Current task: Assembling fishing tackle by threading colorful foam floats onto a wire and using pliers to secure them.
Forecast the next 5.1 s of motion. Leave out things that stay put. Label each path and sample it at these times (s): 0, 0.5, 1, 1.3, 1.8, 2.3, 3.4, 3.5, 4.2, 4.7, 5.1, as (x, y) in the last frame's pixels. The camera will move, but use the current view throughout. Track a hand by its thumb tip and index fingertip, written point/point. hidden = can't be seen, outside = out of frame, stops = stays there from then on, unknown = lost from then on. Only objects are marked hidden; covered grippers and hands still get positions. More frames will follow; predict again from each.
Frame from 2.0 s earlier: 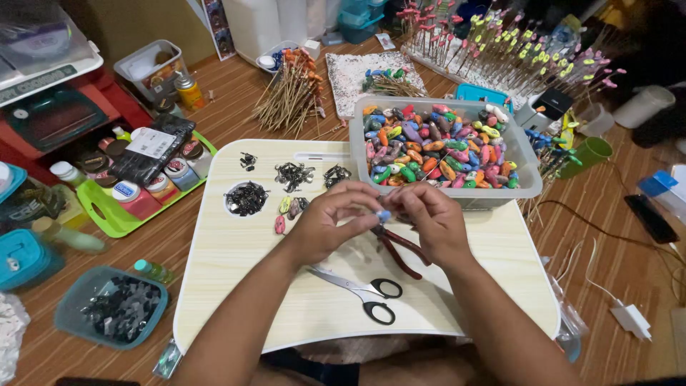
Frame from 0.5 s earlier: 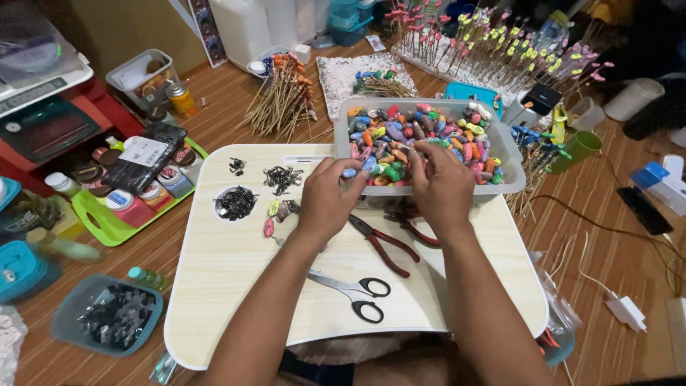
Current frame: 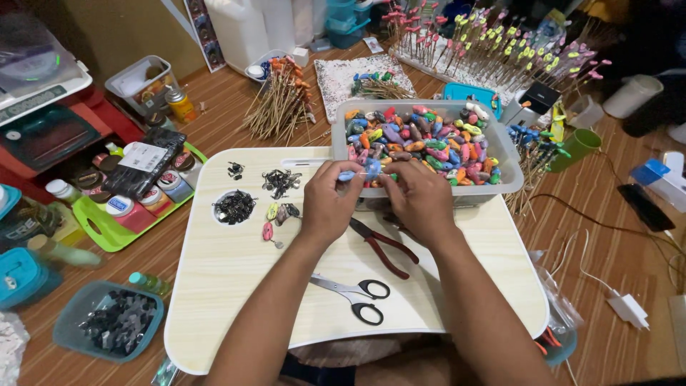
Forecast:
blue foam float: (346, 176) (350, 178) (334, 192) (335, 193) (336, 193) (337, 195) (338, 198) (340, 198) (338, 196) (327, 179) (338, 161)
left hand: (365, 177)/(363, 170) (367, 178)/(369, 170) (368, 177)/(370, 163) (366, 175)/(371, 161) (369, 181)/(374, 171) (369, 177)/(374, 165) (372, 180)/(374, 172) (371, 181)/(375, 173) (367, 176)/(369, 165) (337, 187)/(335, 150) (347, 169)/(333, 142)
right hand: (379, 178)/(383, 174) (384, 181)/(383, 173) (377, 186)/(376, 172) (382, 184)/(378, 174) (382, 186)/(384, 182) (390, 182)/(387, 171) (379, 190)/(379, 181) (378, 190)/(379, 183) (375, 195)/(377, 178) (391, 175)/(391, 158) (411, 161)/(400, 146)

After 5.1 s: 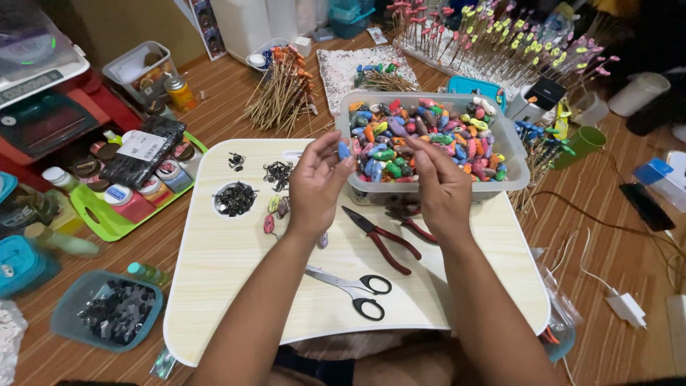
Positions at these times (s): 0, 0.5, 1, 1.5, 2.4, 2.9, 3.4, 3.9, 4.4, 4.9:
blue foam float: (343, 152) (353, 181) (347, 184) (359, 190) (351, 192) (357, 196) (342, 192) (343, 188) (340, 191) (334, 189)
thin wire with hook and swivel: hidden hidden hidden hidden hidden hidden (378, 225) (370, 221) (362, 217) (354, 213)
left hand: (352, 161)/(338, 134) (349, 193)/(351, 163) (343, 187)/(346, 162) (361, 197)/(357, 184) (327, 184)/(326, 177) (355, 198)/(359, 181) (333, 188)/(347, 176) (326, 181)/(344, 167) (322, 182)/(346, 171) (319, 183)/(335, 169)
right hand: (418, 154)/(407, 138) (400, 177)/(386, 159) (365, 198)/(363, 178) (362, 196)/(359, 187) (373, 200)/(370, 199) (373, 195)/(362, 194) (380, 190)/(365, 180) (383, 190)/(372, 179) (366, 201)/(361, 189) (355, 213)/(356, 203)

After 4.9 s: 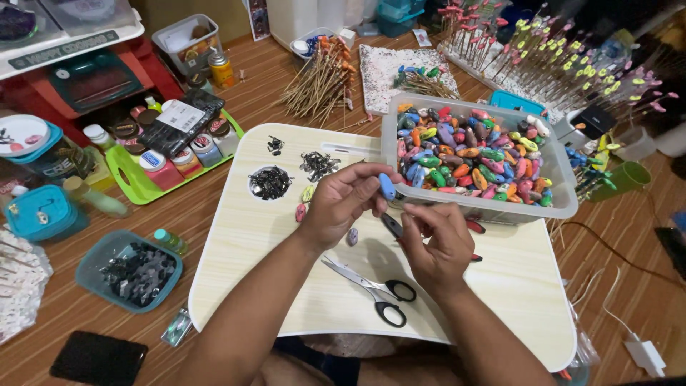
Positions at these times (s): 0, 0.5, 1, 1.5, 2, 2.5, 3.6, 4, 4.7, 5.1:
blue foam float: (387, 187) (386, 188) (392, 196) (400, 206) (400, 209) (401, 209) (401, 212) (401, 214) (399, 223) (392, 214)
thin wire with hook and swivel: (403, 213) (399, 214) (398, 214) (402, 218) (402, 221) (403, 221) hidden hidden (388, 248) (389, 256)
left hand: (374, 179)/(390, 167) (372, 179)/(388, 169) (381, 187)/(396, 179) (388, 198)/(405, 188) (389, 202)/(404, 193) (391, 202)/(407, 193) (391, 205)/(405, 197) (392, 207)/(405, 199) (393, 216)/(399, 212) (389, 209)/(393, 196)
right hand: (403, 213)/(407, 204) (401, 215)/(403, 206) (401, 217)/(404, 208) (404, 221)/(408, 215) (402, 222)/(407, 216) (403, 223)/(407, 216) (404, 221)/(406, 218) (403, 223)/(404, 221) (399, 231)/(398, 225) (391, 231)/(394, 223)

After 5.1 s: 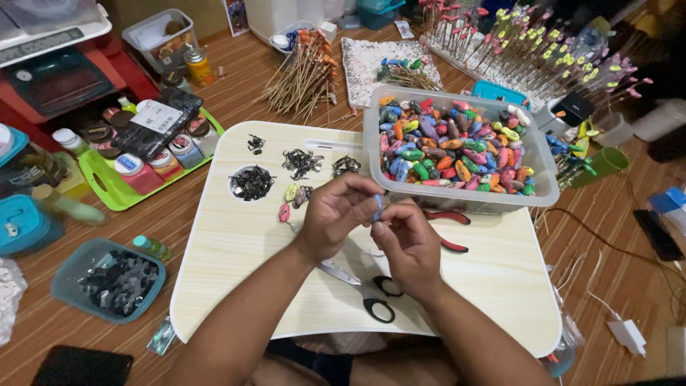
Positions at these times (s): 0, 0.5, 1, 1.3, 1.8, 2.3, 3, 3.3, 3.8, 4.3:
blue foam float: (377, 208) (387, 212) (362, 177) (377, 195) (377, 203) (381, 205) (372, 209) (378, 211) (371, 220) (364, 218)
thin wire with hook and swivel: (375, 251) (377, 252) (370, 210) (367, 205) hidden hidden (361, 219) (367, 223) (354, 220) (346, 217)
left hand: (374, 204)/(378, 190) (388, 222)/(384, 197) (368, 182)/(358, 174) (388, 193)/(385, 184) (382, 199)/(384, 195) (387, 210)/(389, 196) (387, 208)/(382, 205) (388, 211)/(385, 207) (379, 230)/(379, 219) (374, 228)/(372, 218)
right hand: (377, 225)/(379, 217) (379, 227)/(381, 221) (371, 214)/(371, 209) (396, 198)/(388, 186) (425, 185)/(442, 168) (394, 204)/(387, 194) (400, 206)/(398, 201) (398, 208)/(395, 202) (395, 220)/(395, 227) (395, 223)/(397, 230)

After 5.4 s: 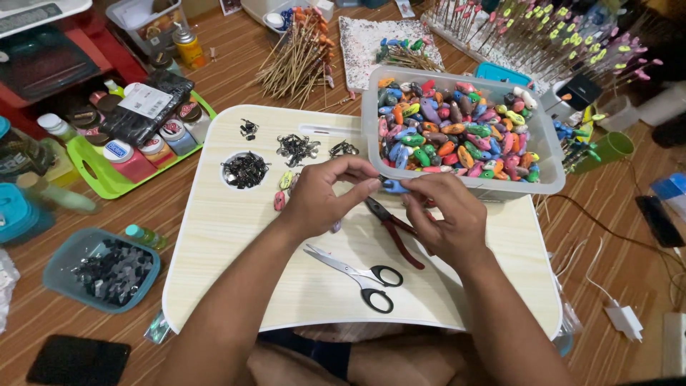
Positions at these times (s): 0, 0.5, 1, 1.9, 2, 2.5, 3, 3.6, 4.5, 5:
blue foam float: (393, 187) (396, 185) (390, 188) (398, 194) (397, 193) (398, 195) (399, 190) (405, 192) (398, 203) (391, 207)
thin wire with hook and swivel: (381, 182) (384, 182) (384, 189) (387, 193) (387, 194) (385, 196) (385, 195) (391, 204) hidden hidden
left hand: (377, 186)/(375, 175) (379, 189)/(382, 178) (383, 194)/(385, 190) (384, 195)/(382, 195) (384, 193)/(384, 197) (381, 187)/(385, 180) (381, 187)/(388, 182) (389, 197)/(392, 191) (396, 202)/(400, 192) (394, 196)/(394, 190)
right hand: (407, 189)/(405, 182) (411, 187)/(409, 182) (401, 191)/(399, 187) (402, 198)/(399, 187) (404, 197)/(401, 186) (405, 196)/(404, 188) (415, 192)/(413, 189) (431, 183)/(427, 183) (408, 197)/(406, 189) (409, 196)/(407, 192)

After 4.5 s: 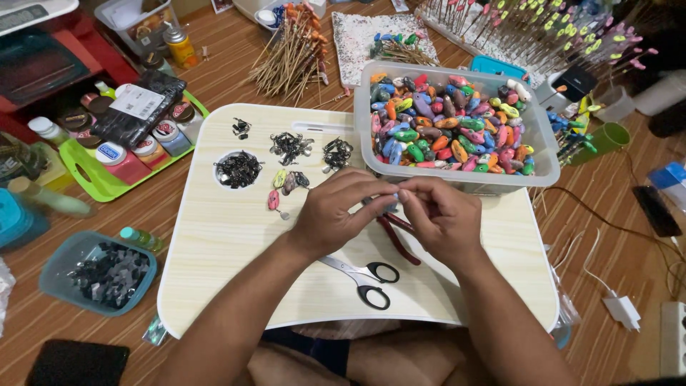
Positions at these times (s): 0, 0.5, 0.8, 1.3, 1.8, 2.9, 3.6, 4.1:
blue foam float: (393, 198) (386, 203) (385, 206) (382, 203) (385, 195) (371, 177) (378, 196) (384, 188)
thin wire with hook and swivel: hidden hidden hidden (394, 188) (397, 191) (374, 196) (380, 209) (399, 181)
left hand: (391, 197)/(395, 187) (389, 192)/(389, 185) (393, 196)/(396, 189) (381, 187)/(385, 187) (392, 201)/(377, 185) (375, 186)/(349, 170) (378, 191)/(376, 185) (388, 199)/(394, 176)
right hand: (403, 192)/(401, 184) (404, 191)/(402, 187) (407, 192)/(404, 189) (403, 187)/(402, 182) (406, 187)/(401, 182) (384, 193)/(386, 188) (391, 205)/(392, 188) (397, 201)/(400, 183)

